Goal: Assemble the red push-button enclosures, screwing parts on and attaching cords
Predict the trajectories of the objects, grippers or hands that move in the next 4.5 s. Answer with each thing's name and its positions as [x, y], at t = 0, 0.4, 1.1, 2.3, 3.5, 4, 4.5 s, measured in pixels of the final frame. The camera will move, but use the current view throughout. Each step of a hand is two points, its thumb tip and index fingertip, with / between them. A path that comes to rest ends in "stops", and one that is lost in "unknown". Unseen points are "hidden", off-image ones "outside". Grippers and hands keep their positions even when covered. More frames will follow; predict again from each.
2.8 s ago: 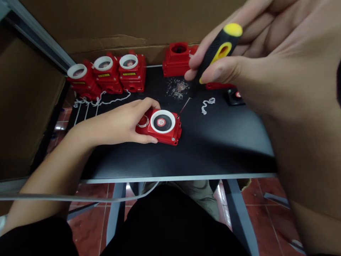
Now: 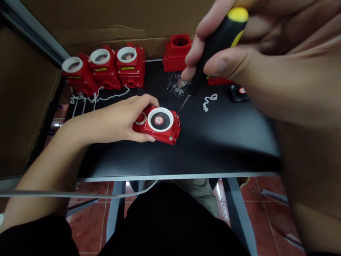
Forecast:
black and yellow screwdriver: [212, 57] [211, 56] [210, 52] [187, 94] [296, 64] [304, 52] [318, 33]
red push-button enclosure with white ring: [157, 124] [157, 124] [157, 124] [170, 124] [166, 124] stops
left hand: [156, 138]/[158, 111] [156, 138]/[157, 110] [156, 140]/[157, 111] [147, 123]/[155, 100] [162, 136]/[168, 111] [165, 138]/[166, 110] [164, 135]/[168, 114]
right hand: [187, 71]/[197, 48] [187, 70]/[196, 46] [184, 64]/[188, 45] [176, 101]/[178, 104] [274, 76]/[275, 78] unknown

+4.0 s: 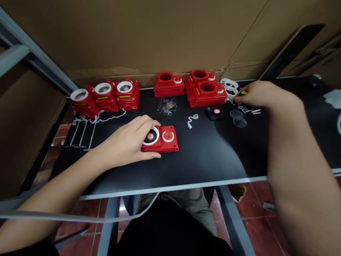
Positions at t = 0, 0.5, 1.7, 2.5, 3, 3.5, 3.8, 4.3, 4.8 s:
black and yellow screwdriver: [254, 86] [255, 77] [184, 122] [203, 93] [205, 91] [200, 93] [199, 95] [200, 93] [179, 94]

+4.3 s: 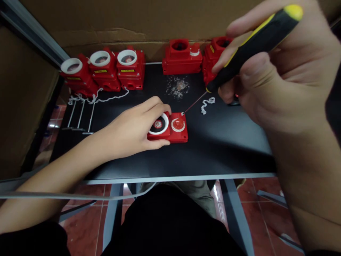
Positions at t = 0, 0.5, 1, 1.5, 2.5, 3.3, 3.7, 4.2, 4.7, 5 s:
black and yellow screwdriver: [245, 55] [213, 54] [225, 60] [215, 61] [219, 60] [229, 61] [231, 58] [225, 58] [226, 60] [215, 58]
right hand: [242, 54]/[228, 30] [183, 80]/[204, 65] [189, 87]/[200, 60] [232, 39]/[207, 39] [225, 72]/[228, 11] [222, 50]/[205, 52] unknown

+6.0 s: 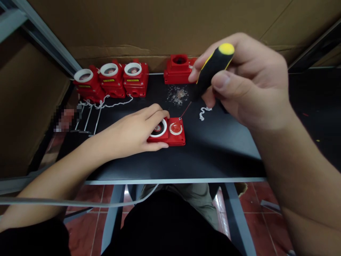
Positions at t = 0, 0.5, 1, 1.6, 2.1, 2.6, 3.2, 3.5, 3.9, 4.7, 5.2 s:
black and yellow screwdriver: [208, 75] [216, 75] [209, 77] [210, 80] [207, 83] [219, 77] [211, 82] [210, 83] [207, 86] [215, 76] [205, 82]
right hand: [209, 79]/[197, 72] [200, 79]/[215, 56] [211, 74]/[202, 64] [221, 67]/[209, 47] [211, 82]/[199, 70] [207, 79]/[208, 53] [215, 75]/[204, 63] [226, 69]/[203, 69] [225, 70]/[203, 63] [207, 76]/[214, 58] [215, 72]/[194, 66]

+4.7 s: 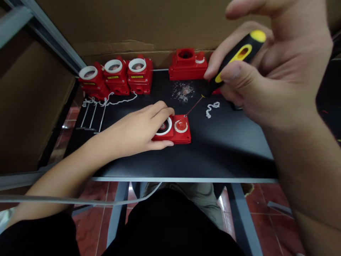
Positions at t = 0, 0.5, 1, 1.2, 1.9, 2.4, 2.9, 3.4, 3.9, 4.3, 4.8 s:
black and yellow screwdriver: [228, 68] [218, 74] [227, 75] [231, 66] [223, 75] [227, 70] [222, 76] [222, 75] [224, 72] [222, 74] [224, 76]
right hand: [220, 67]/[228, 47] [230, 61]/[205, 56] [206, 105]/[223, 70] [222, 66]/[225, 37] [232, 68]/[226, 51] [227, 57]/[237, 33] [228, 74]/[221, 47] [221, 85]/[240, 50] [278, 86]/[221, 41] [260, 82]/[224, 38] [205, 95]/[238, 55]

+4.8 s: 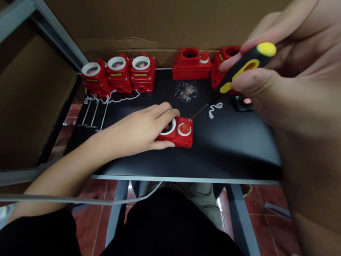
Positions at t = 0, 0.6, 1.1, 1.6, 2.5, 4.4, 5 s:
black and yellow screwdriver: [235, 75] [242, 81] [237, 81] [233, 77] [235, 73] [332, 50] hidden
right hand: [216, 94]/[250, 54] [232, 101]/[225, 66] [214, 101]/[235, 68] [213, 108]/[230, 62] [194, 85]/[255, 58] [294, 56]/[283, 64] unknown

